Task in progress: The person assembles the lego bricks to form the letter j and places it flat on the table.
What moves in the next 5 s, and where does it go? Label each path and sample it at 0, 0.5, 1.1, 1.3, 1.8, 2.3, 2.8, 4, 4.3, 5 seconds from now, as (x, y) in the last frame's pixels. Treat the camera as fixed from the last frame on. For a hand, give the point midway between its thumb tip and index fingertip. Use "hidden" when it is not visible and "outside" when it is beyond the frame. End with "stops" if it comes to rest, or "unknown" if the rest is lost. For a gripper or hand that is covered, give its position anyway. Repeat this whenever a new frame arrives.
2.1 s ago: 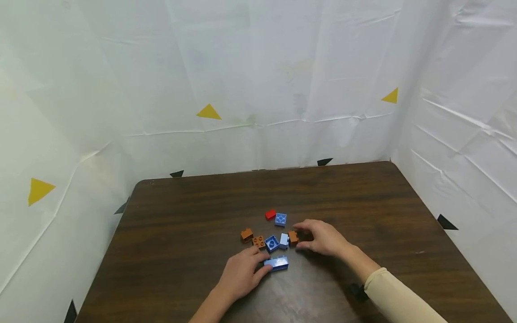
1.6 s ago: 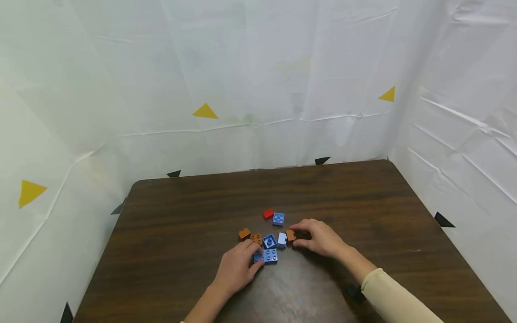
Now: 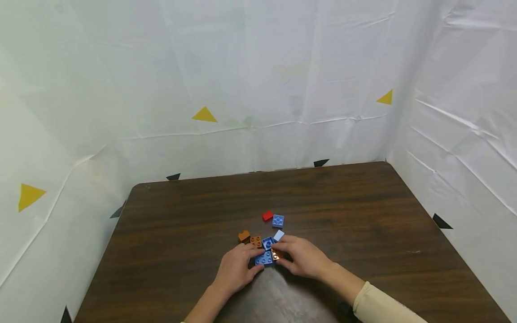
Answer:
orange square lego brick: (244, 237) (244, 237) (244, 237) (244, 235) (244, 236) (239, 237) (247, 246) (254, 258) stops
left hand: (267, 254) (267, 254) (258, 245) (245, 229) (247, 235) (243, 237) (253, 244) (261, 253) stops

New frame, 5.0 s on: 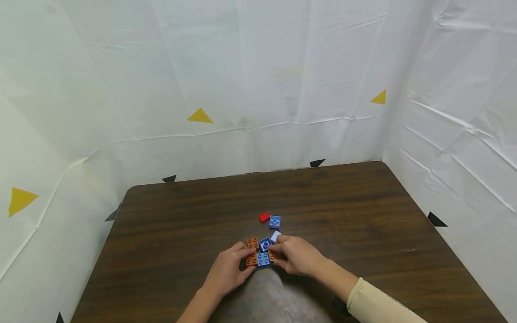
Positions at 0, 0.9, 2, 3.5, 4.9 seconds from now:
light blue square lego brick: (275, 237) (276, 237) (286, 234) (276, 250) (275, 251)
right hand: (272, 251) (278, 234) (281, 231) (274, 245) (273, 246)

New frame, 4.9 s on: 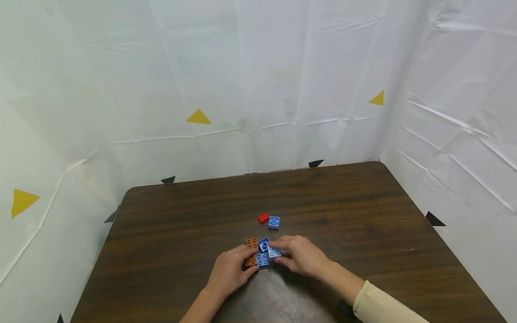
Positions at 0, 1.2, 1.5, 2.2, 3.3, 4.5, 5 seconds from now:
light blue square lego brick: (274, 223) (274, 223) (274, 223) (274, 223) (282, 221) (274, 248) (274, 249)
right hand: (273, 247) (273, 248) (275, 234) (279, 219) (282, 218) (272, 245) (272, 246)

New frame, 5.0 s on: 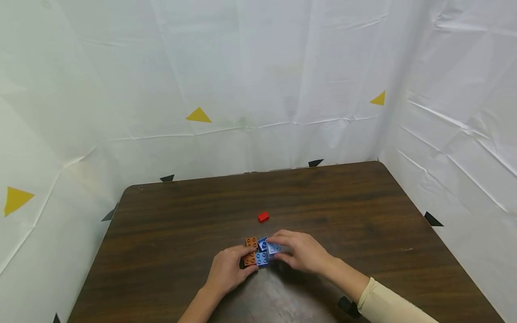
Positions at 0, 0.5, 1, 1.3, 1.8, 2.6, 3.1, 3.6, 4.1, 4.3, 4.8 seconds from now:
blue square lego brick: (263, 244) (263, 244) (263, 244) (263, 244) (263, 244) (263, 244) (263, 244) (265, 244) (277, 240) (277, 240) (278, 233)
right hand: (271, 245) (273, 245) (272, 245) (272, 245) (272, 246) (274, 246) (274, 242) (274, 242) (278, 239) (278, 239) (281, 230)

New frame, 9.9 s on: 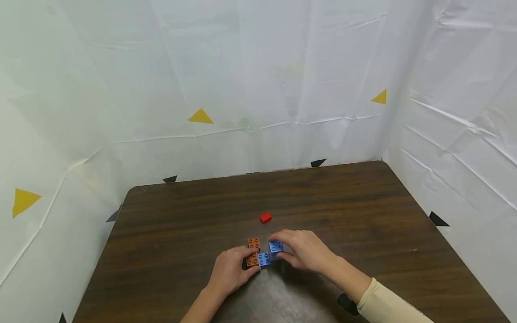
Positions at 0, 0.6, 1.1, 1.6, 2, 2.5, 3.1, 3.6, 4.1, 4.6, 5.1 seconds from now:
orange square lego brick: (254, 243) (254, 243) (254, 243) (254, 243) (258, 240) (268, 237) (275, 231) (284, 219) (284, 223) (277, 239) (275, 241)
right hand: (274, 244) (274, 245) (279, 239) (271, 240) (269, 238) (275, 235) (280, 231) (287, 220) (286, 226) (281, 242) (280, 243)

